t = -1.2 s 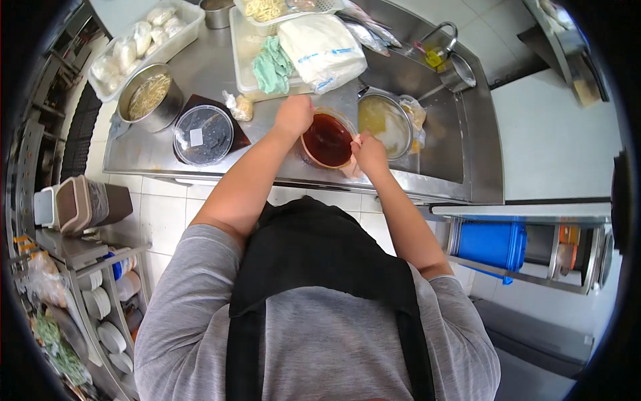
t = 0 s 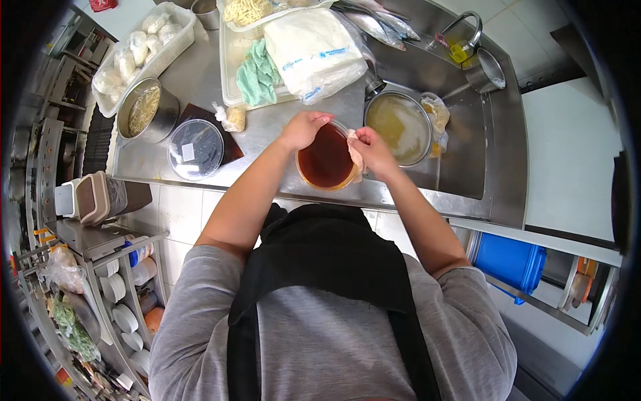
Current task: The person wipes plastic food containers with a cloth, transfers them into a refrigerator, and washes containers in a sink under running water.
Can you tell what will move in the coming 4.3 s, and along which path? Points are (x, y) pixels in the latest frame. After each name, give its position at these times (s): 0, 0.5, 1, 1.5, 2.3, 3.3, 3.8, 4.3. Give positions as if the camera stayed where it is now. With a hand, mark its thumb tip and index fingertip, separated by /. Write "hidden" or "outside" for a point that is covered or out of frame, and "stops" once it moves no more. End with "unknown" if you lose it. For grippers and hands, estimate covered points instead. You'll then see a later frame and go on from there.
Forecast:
stained pale wiping cloth: (356, 155) (353, 177) (342, 191) (351, 171) (363, 138) (354, 179) (364, 166) (359, 139)
left hand: (328, 118)/(334, 119) (317, 122)/(322, 121) (301, 136)/(306, 127) (291, 159)/(292, 147) (316, 115)/(316, 102) (305, 131)/(302, 117) (328, 119)/(330, 116) (332, 117)/(334, 117)
right hand: (348, 141)/(351, 141) (355, 164)/(356, 165) (356, 175)/(354, 177) (356, 151)/(358, 150) (326, 121)/(325, 119) (361, 166)/(369, 166) (354, 129)/(356, 123) (346, 131)/(351, 125)

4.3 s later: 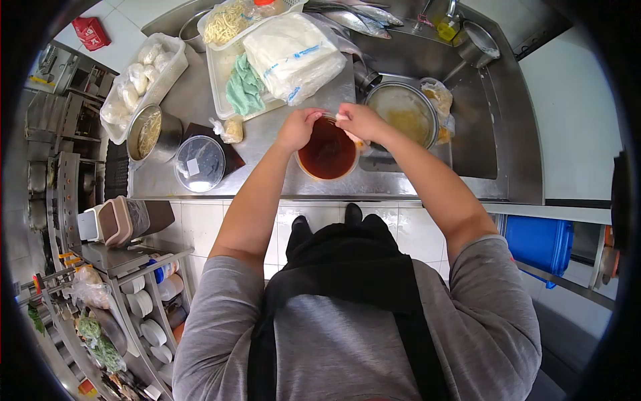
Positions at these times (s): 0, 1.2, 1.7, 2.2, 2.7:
stained pale wiping cloth: (352, 131) (342, 178) (358, 146) (356, 142) (347, 156)
left hand: (320, 114)/(324, 114) (296, 141)/(302, 131) (323, 109)/(330, 109) (300, 115)/(306, 110) (292, 146)/(289, 135)
right hand: (337, 125)/(342, 119) (356, 155)/(366, 153) (341, 118)/(339, 109) (351, 134)/(357, 124) (344, 152)/(356, 147)

